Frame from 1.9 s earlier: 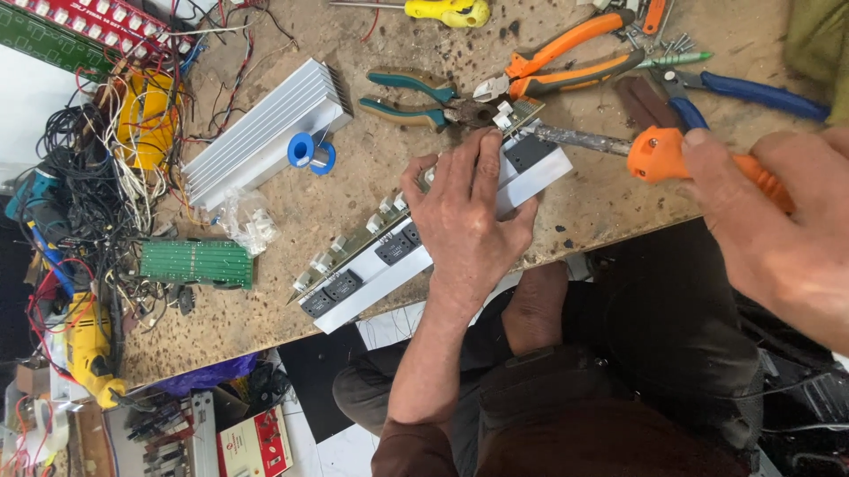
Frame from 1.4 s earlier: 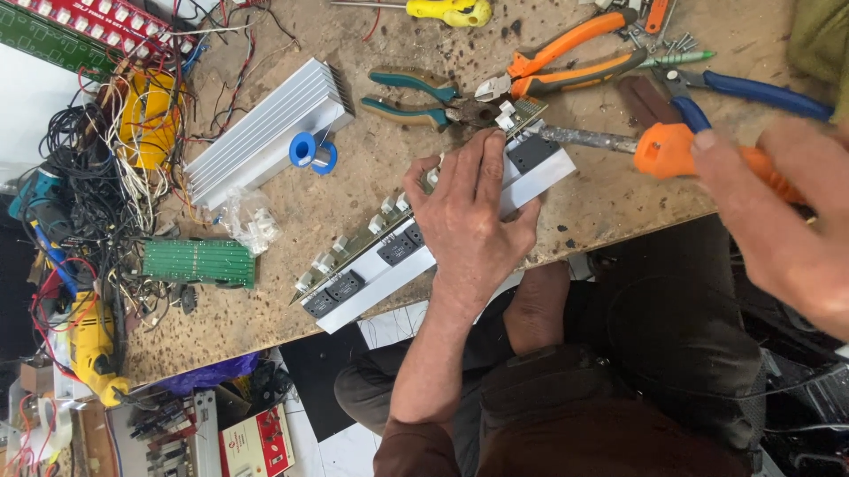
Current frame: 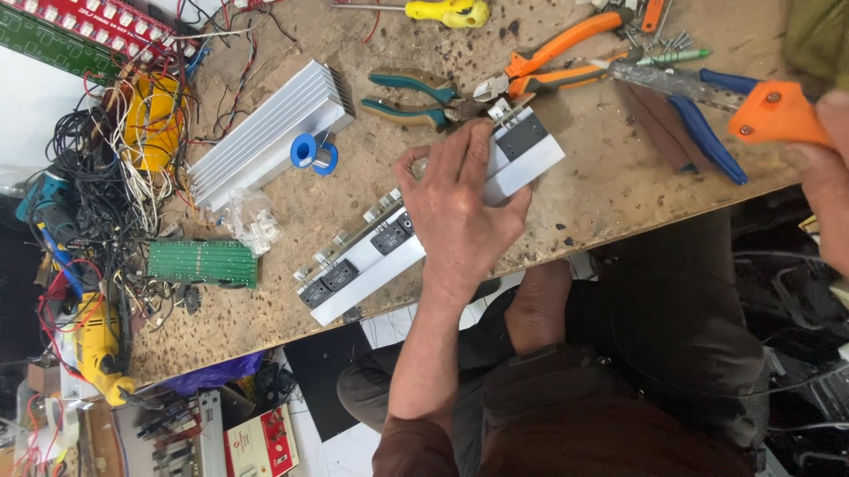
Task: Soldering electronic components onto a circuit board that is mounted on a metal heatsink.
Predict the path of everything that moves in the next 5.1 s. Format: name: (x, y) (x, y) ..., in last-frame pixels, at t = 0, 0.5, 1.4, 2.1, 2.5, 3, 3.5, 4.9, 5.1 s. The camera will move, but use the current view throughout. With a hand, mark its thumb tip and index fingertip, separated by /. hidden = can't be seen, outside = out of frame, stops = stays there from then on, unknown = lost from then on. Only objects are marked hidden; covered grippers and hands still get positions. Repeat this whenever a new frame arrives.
orange-handled soldering iron: (691, 131) (718, 110) (658, 114) (604, 107) (594, 76) (551, 87) (560, 83) (589, 185) (583, 187)
left hand: (529, 170)/(489, 125) (535, 175)/(493, 132) (530, 194)/(507, 157) (532, 192)/(505, 155) (535, 190)/(503, 149) (534, 186)/(491, 138) (440, 250)/(390, 203) (453, 237)/(413, 193) (461, 237)/(417, 191)

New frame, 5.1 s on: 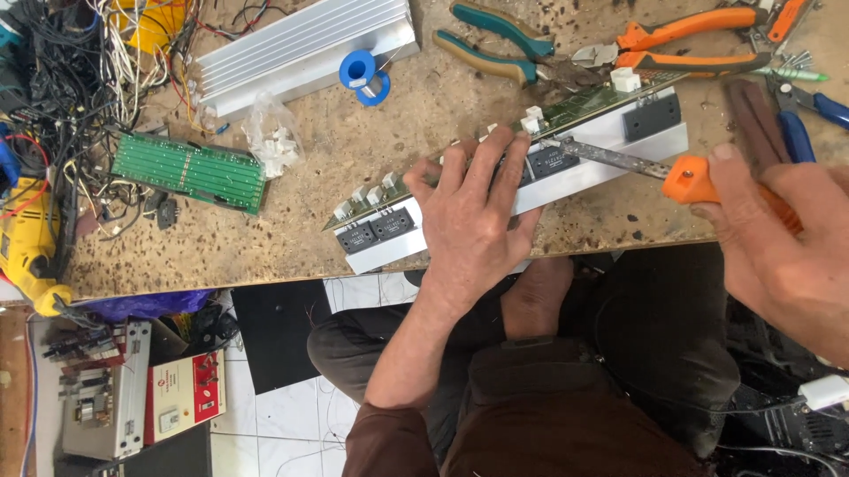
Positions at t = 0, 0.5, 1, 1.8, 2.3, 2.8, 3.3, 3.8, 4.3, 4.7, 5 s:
orange-handled soldering iron: (688, 179) (688, 178) (690, 175) (700, 103) (674, 175) (669, 196) (660, 190) (659, 186) stops
left hand: (536, 204)/(519, 140) (538, 204)/(521, 139) (536, 201)/(525, 139) (539, 185)/(515, 129) (492, 227)/(457, 163) (492, 225)/(462, 169) (488, 225)/(467, 159) (495, 221)/(473, 160) (495, 218)/(474, 162) (495, 218)/(474, 162) (480, 215)/(459, 159)
right hand: (707, 203)/(714, 148) (696, 207)/(722, 156) (712, 198)/(721, 153) (675, 151)/(715, 125) (691, 196)/(702, 146) (690, 229)/(691, 171) (676, 209)/(683, 162) (684, 207)/(684, 158) (672, 193)/(686, 159) (668, 189)/(684, 157) (684, 204)/(674, 157)

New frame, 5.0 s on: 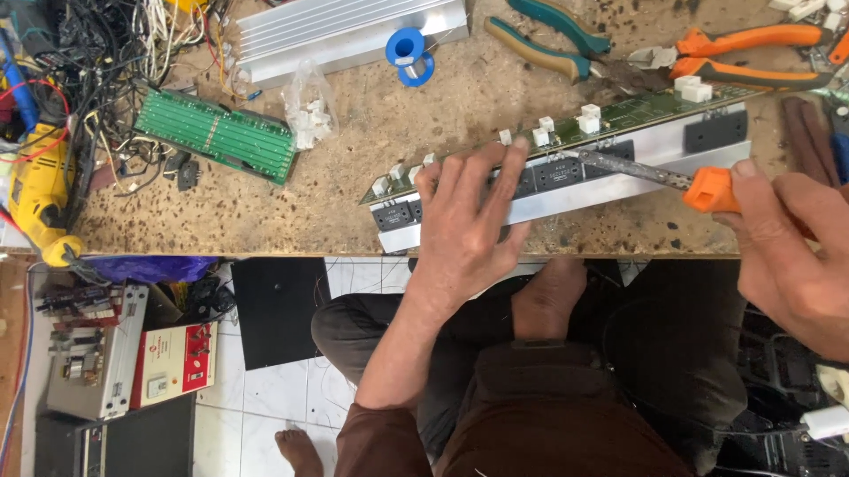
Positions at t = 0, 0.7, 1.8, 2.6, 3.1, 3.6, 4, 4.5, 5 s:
orange-handled soldering iron: (710, 189) (655, 192) (660, 187) hidden hidden (723, 200) (713, 195) (718, 187) (719, 183)
left hand: (527, 203)/(518, 142) (502, 202)/(477, 155) (500, 207)/(488, 160) (498, 202)/(484, 161) (499, 206)/(489, 164) (550, 201)/(538, 144) (535, 207)/(541, 141) (530, 209)/(542, 147) (535, 211)/(543, 148)
right hand: (733, 215)/(736, 164) (677, 219)/(677, 173) (694, 201)/(693, 164) unknown

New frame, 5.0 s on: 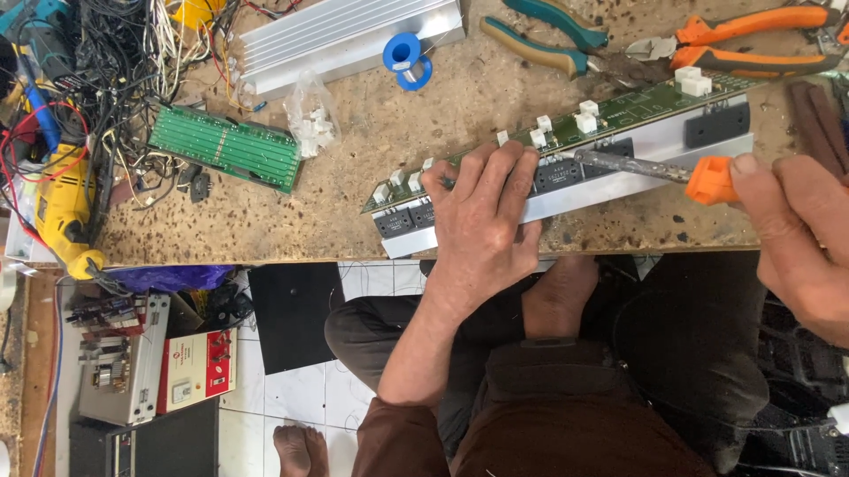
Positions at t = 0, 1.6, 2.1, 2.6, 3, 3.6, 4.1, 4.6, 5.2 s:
orange-handled soldering iron: (711, 182) (730, 200) (757, 188) (745, 167) (733, 149) (784, 175) (759, 166) (753, 166) (759, 157)
left hand: (525, 216)/(529, 155) (550, 200)/(526, 150) (549, 220)/(536, 178) (545, 207)/(526, 159) (514, 205)/(511, 142) (551, 197)/(528, 124) (579, 186)/(556, 121) (560, 195)/(558, 130) (551, 202)/(557, 134)
right hand: (762, 208)/(752, 160) (757, 219)/(768, 174) (758, 222)/(791, 157) unknown

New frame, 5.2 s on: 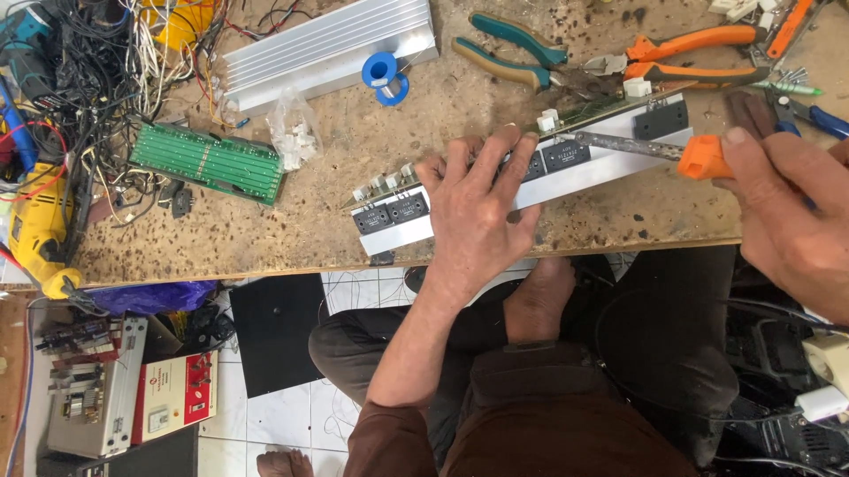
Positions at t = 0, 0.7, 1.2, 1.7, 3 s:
orange-handled soldering iron: (703, 158) (707, 154) (672, 167) (645, 176) (554, 177)
long green circuit board mounted on a metal heatsink: (521, 168) (521, 167) (520, 167) (509, 179) (471, 182)
left hand: (525, 204)/(526, 140) (526, 203)/(529, 137) (514, 194)/(517, 140) (478, 238)/(446, 168) (414, 234)/(360, 190)
right hand: (717, 170)/(738, 129) (746, 160)/(744, 133) unknown

